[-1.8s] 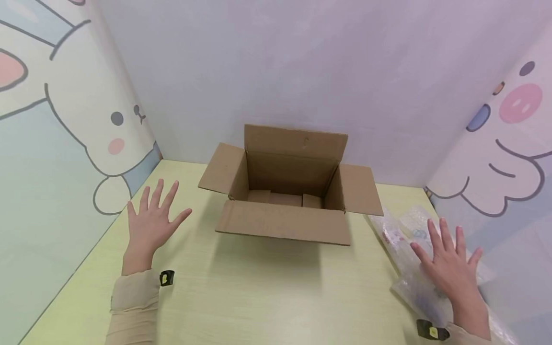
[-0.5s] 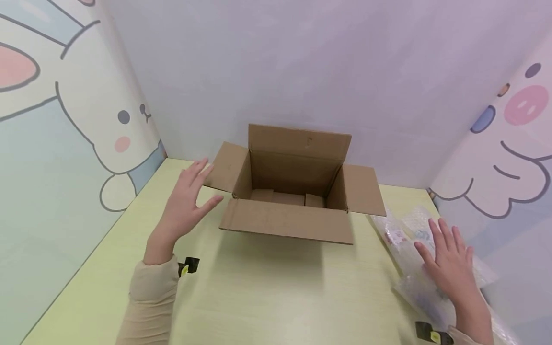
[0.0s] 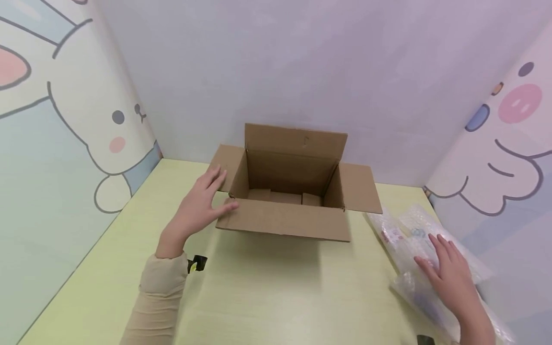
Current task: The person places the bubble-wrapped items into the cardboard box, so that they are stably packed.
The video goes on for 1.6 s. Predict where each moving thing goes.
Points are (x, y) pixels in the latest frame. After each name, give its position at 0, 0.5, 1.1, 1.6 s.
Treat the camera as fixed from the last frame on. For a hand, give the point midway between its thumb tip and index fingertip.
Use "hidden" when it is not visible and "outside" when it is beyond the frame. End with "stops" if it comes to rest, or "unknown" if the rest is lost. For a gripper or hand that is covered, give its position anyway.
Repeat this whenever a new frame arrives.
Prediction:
bubble-wrapped red and black item: (429, 265) (429, 265) (438, 267) (441, 214)
left hand: (230, 189) (232, 197) (234, 200) (234, 201)
right hand: (430, 247) (436, 265) (442, 265) (446, 221)

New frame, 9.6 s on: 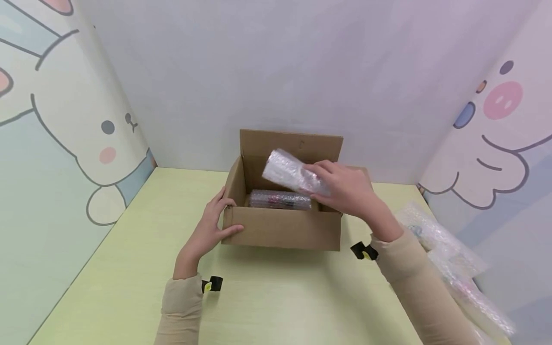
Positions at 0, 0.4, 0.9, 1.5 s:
bubble-wrapped white and red item: (302, 177) (291, 186) (285, 196) (286, 215)
right hand: (310, 183) (295, 191) (289, 200) (289, 202)

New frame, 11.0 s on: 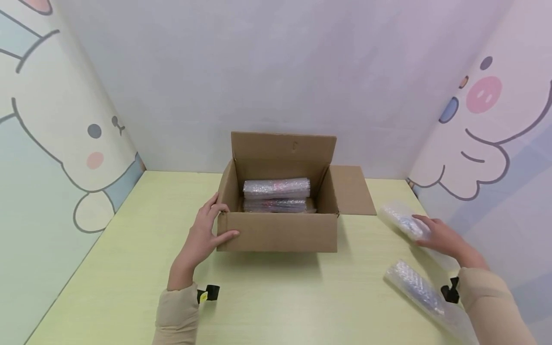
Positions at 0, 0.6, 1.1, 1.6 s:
bubble-wrapped light blue item: (423, 235) (421, 213) (419, 190) (388, 170)
right hand: (418, 232) (421, 212) (426, 191) (399, 177)

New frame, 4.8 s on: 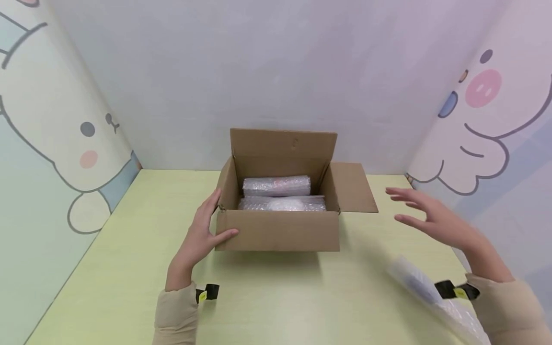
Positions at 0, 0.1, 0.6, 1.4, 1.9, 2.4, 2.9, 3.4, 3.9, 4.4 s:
bubble-wrapped dark blue item: (436, 300) (436, 300) (436, 300) (433, 294) (425, 277) (426, 276) (425, 269) (440, 222) (396, 176) (318, 165)
right hand: (394, 206) (402, 220) (416, 259) (425, 282) (413, 267) (421, 257) (416, 261) (433, 216) (386, 172) (309, 166)

